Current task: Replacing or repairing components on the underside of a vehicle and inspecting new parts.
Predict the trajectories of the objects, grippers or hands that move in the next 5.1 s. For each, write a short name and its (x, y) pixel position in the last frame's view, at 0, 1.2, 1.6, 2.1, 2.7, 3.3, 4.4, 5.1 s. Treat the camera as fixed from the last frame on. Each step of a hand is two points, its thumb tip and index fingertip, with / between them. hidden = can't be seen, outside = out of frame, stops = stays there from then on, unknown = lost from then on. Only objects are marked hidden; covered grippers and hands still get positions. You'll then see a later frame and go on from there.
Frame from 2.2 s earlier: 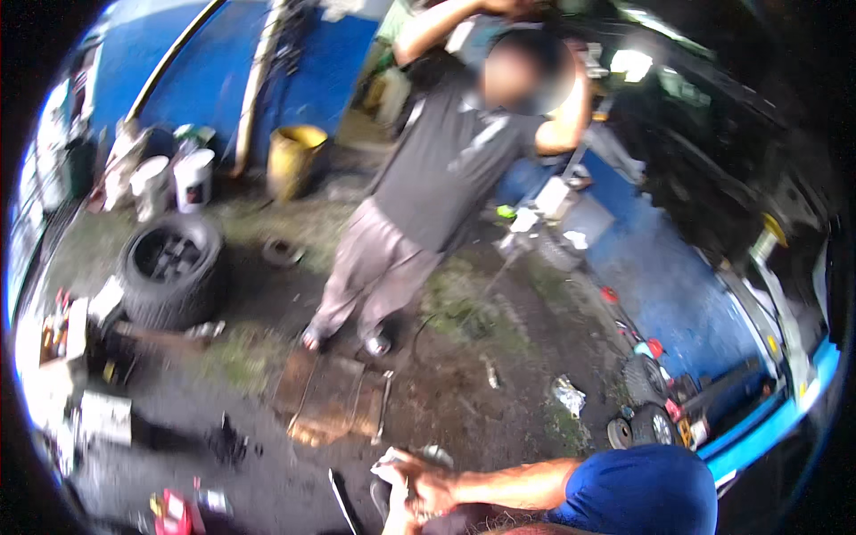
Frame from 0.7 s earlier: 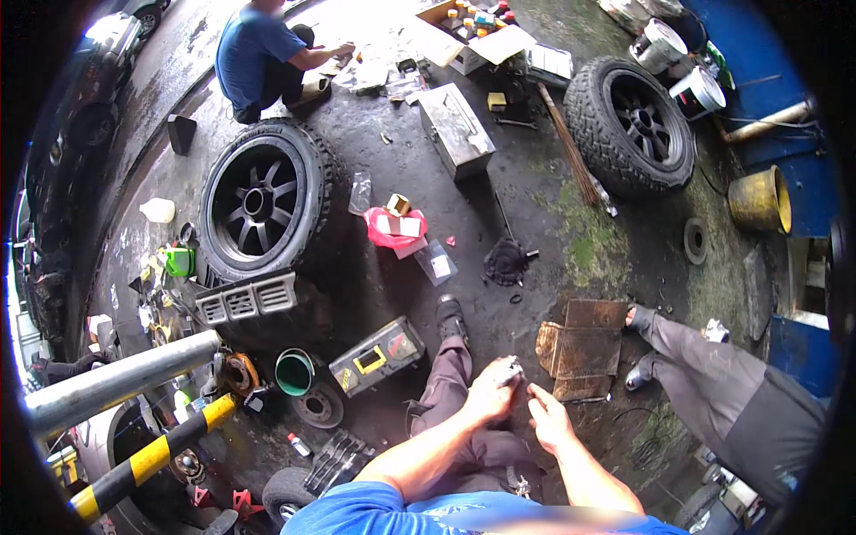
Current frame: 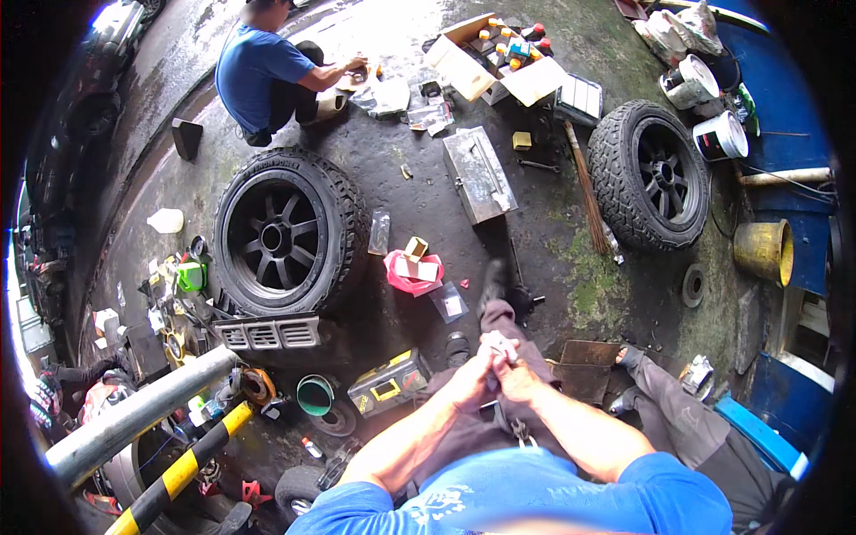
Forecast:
white and red rag: (500, 348) outside hidden hidden hidden hidden hidden hidden

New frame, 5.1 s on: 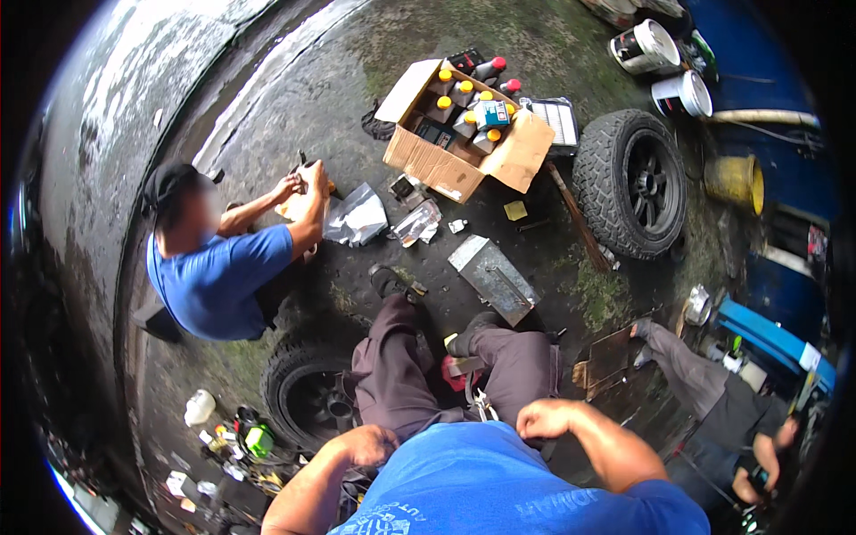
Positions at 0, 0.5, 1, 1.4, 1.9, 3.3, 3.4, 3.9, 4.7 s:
white and red rag: hidden hidden (440, 386) (443, 295) (455, 172) (462, 292) (466, 290) (480, 239) (469, 218)
gray metal toolbox: (494, 280) (494, 280) (494, 280) (494, 280) (489, 287) (508, 255) (512, 256) (517, 245) (520, 243)
left hand: (390, 457)/(398, 455) (390, 417)/(395, 412) (440, 390)/(442, 382) (450, 283)/(443, 275) (447, 149)/(453, 164) (454, 252)/(459, 267) (458, 248)/(461, 264) (498, 209)/(480, 211) (494, 223)/(477, 211)
right hand: (525, 432)/(525, 430) (596, 464)/(595, 461) (461, 301)/(464, 300) (504, 329)/(505, 337) (526, 322)/(506, 326) (558, 256)/(554, 264) (560, 258)/(556, 267) (554, 269)/(545, 280) (556, 227)/(564, 220)

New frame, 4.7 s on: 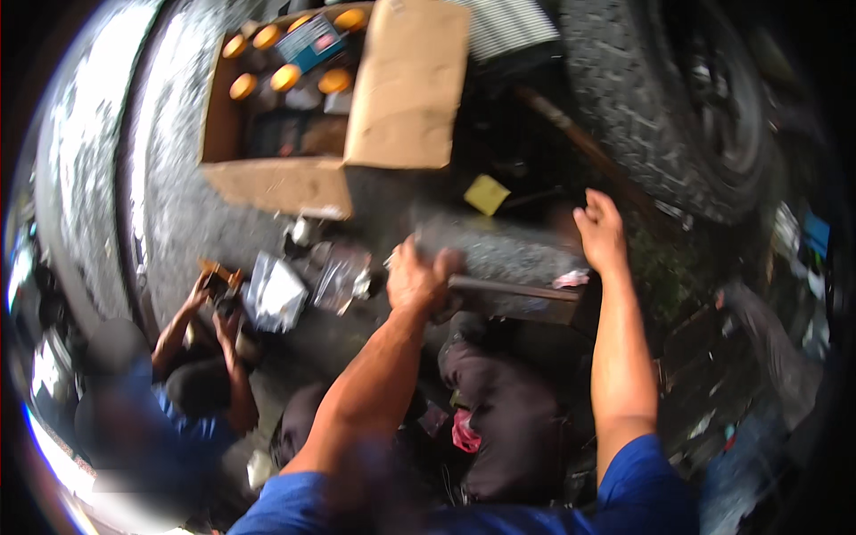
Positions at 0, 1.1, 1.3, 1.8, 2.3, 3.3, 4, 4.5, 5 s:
white and red rag: (396, 261) (456, 292) (388, 290) (306, 349) (320, 335) stops
gray metal toolbox: (506, 272) (493, 242) stops
small yellow box: (486, 194) (470, 198) (436, 213) (380, 237) (373, 239) (384, 238) stops
clear plastic parts packet with white label: (276, 292) (276, 292) (276, 292) (276, 292) (271, 299) (249, 317) (293, 327) (300, 322) (323, 321)
left hand: (445, 252)/(411, 238) (451, 248)/(413, 220) (349, 241)/(334, 223) (283, 334)/(279, 327) (291, 295)/(283, 300) (283, 323)/(261, 313) (329, 368)/(304, 330) (327, 343)/(315, 319) (349, 346)/(346, 333)
right hand: (576, 213)/(588, 191) (477, 189)/(490, 174) (442, 212)/(460, 171) (394, 248)/(386, 217) (382, 246)/(370, 207) (269, 311)/(258, 289) (342, 351)/(331, 313) (347, 351)/(330, 320) (359, 313)/(350, 313)

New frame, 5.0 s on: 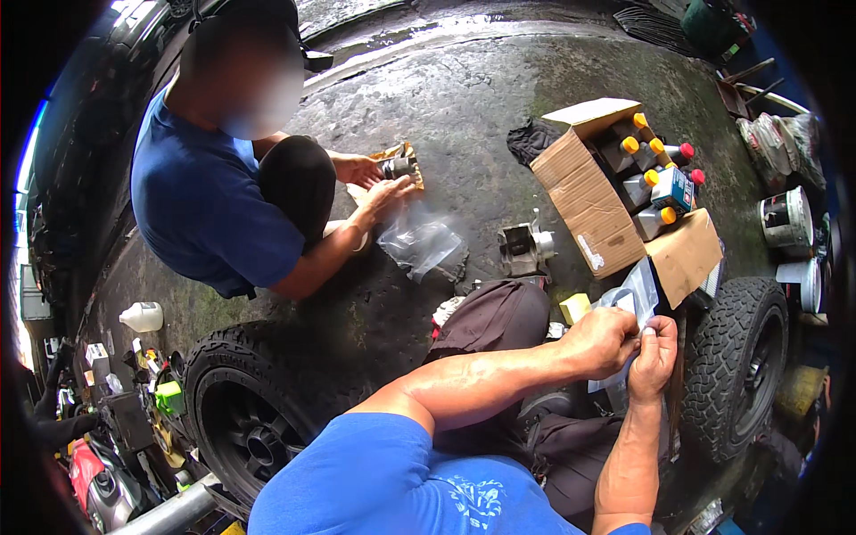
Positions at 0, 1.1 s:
clear plastic parts packet with white label: (631, 314) (604, 352)
left hand: (633, 345)/(627, 336) (604, 338)/(601, 335)
right hand: (646, 332)/(646, 327) (612, 330)/(620, 339)

